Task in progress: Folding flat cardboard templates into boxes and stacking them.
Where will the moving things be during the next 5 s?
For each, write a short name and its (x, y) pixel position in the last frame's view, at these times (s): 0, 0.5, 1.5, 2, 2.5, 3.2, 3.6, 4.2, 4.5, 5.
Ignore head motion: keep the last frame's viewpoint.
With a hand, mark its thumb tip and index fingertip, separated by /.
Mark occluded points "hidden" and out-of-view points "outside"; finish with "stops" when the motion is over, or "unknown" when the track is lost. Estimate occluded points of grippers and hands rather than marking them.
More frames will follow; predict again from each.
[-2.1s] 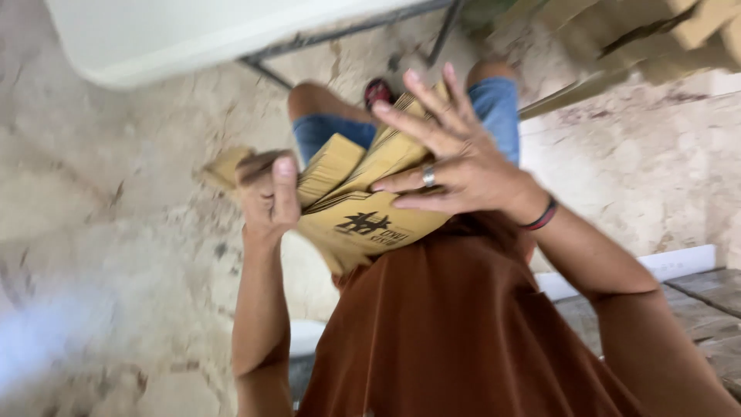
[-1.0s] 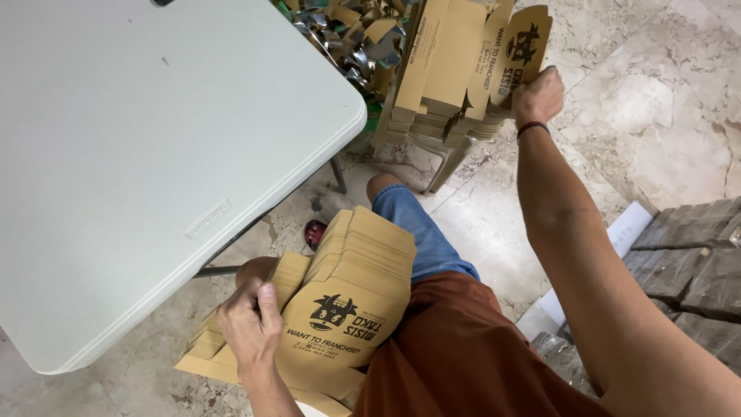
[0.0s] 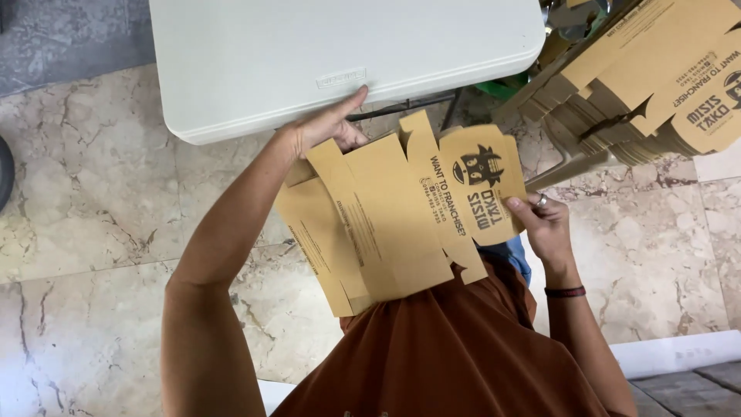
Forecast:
bundle of flat brown cardboard box templates: (365, 226) (369, 228) (357, 231) outside outside outside outside outside outside outside
left hand: (355, 82)/(369, 134) (362, 153)/(362, 158) (333, 202)/(327, 184) (215, 9)/outside outside outside outside outside outside outside
right hand: (504, 197)/(504, 197) (486, 206)/(490, 210) (407, 250)/(410, 231) outside outside outside outside outside outside outside

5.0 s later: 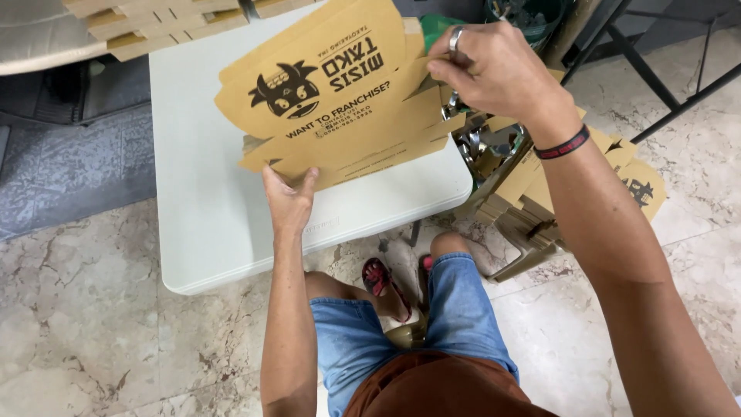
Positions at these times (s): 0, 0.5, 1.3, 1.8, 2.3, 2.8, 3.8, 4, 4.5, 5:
bundle of flat brown cardboard box templates: (344, 102) (350, 110) (352, 110) (407, 150) (406, 138) (401, 125) stops
left hand: (313, 169)/(287, 158) (319, 165)/(292, 152) (305, 174)/(283, 161) (362, 167)/(356, 150) (372, 162)/(355, 151) (363, 145)/(352, 140) (360, 145)/(344, 137) (347, 141)/(316, 128) (517, 319)/(539, 308) (523, 194)/(509, 166)
right hand: (434, 62)/(440, 69) (442, 90)/(444, 83) (427, 122)/(427, 98) (471, 132)/(474, 126) (471, 121)/(471, 122) (473, 103)/(463, 108) (473, 106)/(462, 111) (467, 92)/(473, 89) (532, 269)/(511, 270) (622, 205)/(654, 216)

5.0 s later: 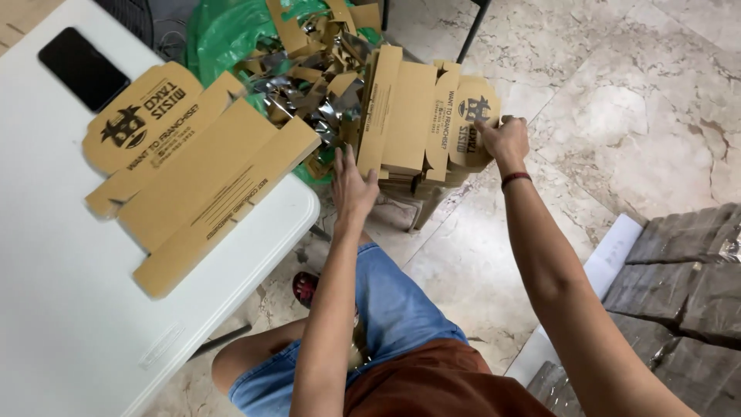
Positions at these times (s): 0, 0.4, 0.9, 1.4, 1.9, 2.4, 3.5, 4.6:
bundle of flat brown cardboard box templates: (423, 118) (425, 110) (426, 111) (428, 99) (323, 156) (114, 268) outside outside
left hand: (374, 171)/(348, 146) (393, 173)/(369, 151) (395, 183)/(366, 147) (381, 184)/(363, 148) (239, 296)/(120, 326) (88, 320)/outside outside outside/(229, 405)
right hand: (469, 128)/(500, 124) (473, 125)/(503, 122) (473, 119)/(494, 122) (476, 86)/(469, 87) unknown

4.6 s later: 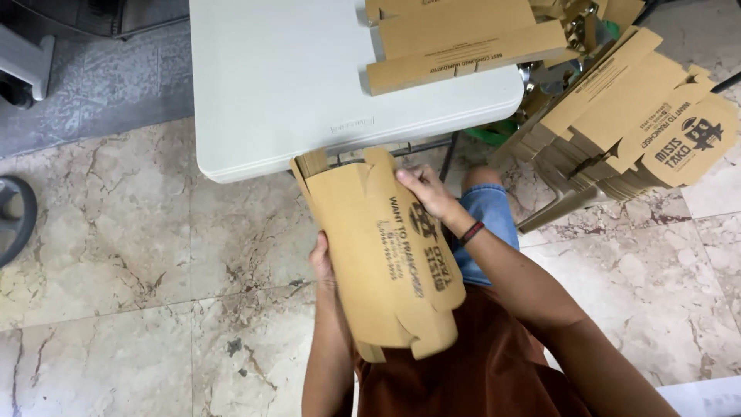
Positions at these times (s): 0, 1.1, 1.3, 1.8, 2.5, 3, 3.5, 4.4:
bundle of flat brown cardboard box templates: (382, 255) (387, 259) (366, 251) (384, 255) (390, 265) (391, 254) (374, 254) (366, 252)
left hand: (325, 227)/(336, 215) (349, 194)/(341, 231) (337, 189)/(332, 224) (315, 200)/(320, 238) (300, 218)/(314, 257) (304, 216)/(309, 255) (303, 214)/(311, 250) (302, 214)/(311, 248)
right hand: (391, 173)/(405, 194) (361, 240)/(390, 224) (354, 232)/(387, 224) (456, 195)/(436, 213) (441, 261)/(433, 259) (428, 229)/(413, 215) (431, 254)/(415, 237) (425, 247)/(404, 228)

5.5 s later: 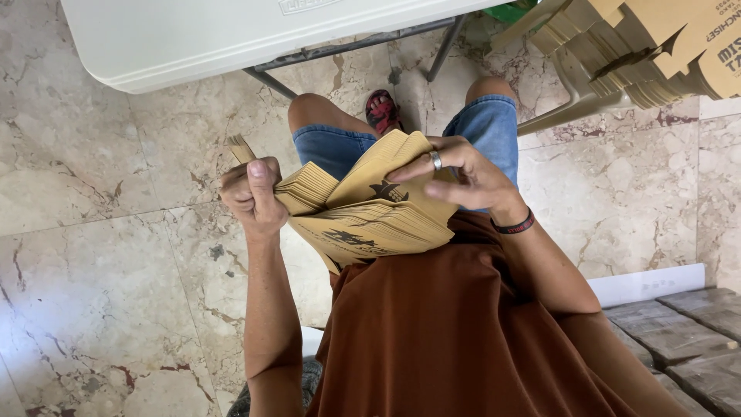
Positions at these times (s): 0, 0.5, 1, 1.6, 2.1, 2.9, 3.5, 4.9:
bundle of flat brown cardboard box templates: (353, 206) (354, 209) (354, 208) (351, 204) (351, 202) (351, 202) (351, 200) (375, 178)
left hand: (258, 162)/(273, 204) (258, 164)/(272, 206) (261, 164)/(274, 206) (262, 163)/(260, 204) (264, 161)/(262, 203) (268, 161)/(266, 203) (271, 160)/(268, 202) (354, 148)/(320, 122)
right hand: (417, 199)/(391, 183) (411, 231)/(391, 187) (412, 220)/(392, 182) (404, 236)/(376, 176) (412, 221)/(381, 174) (398, 236)/(373, 182) (405, 224)/(376, 180) (396, 222)/(394, 218)

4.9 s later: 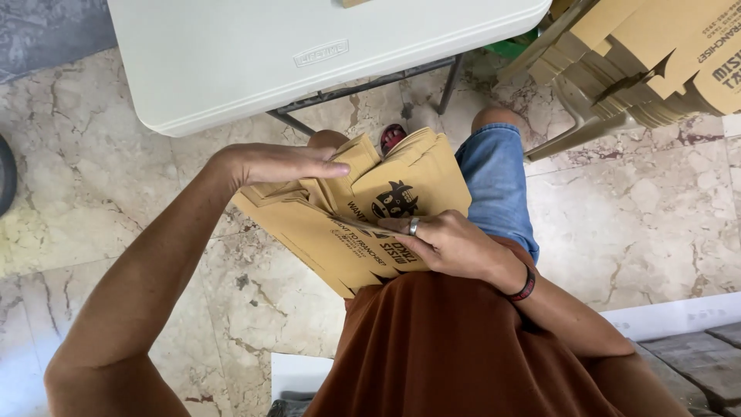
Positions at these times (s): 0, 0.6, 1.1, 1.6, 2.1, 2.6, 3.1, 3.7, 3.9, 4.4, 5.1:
bundle of flat brown cardboard box templates: (376, 197) (372, 207) (379, 206) (363, 190) outside outside outside outside outside outside outside
thin bunch of flat brown cardboard box templates: (342, 249) (358, 261) outside outside outside stops
left hand: (353, 169)/(328, 150) (324, 186)/(329, 151) (353, 192)/(343, 149) (318, 199)/(328, 176) outside (322, 9)/outside outside (388, 33)/outside (385, 26)/outside (380, 27)/outside (371, 6)/outside
right hand: (397, 237)/(396, 235) (484, 243)/(466, 244) outside outside outside outside outside outside outside outside outside

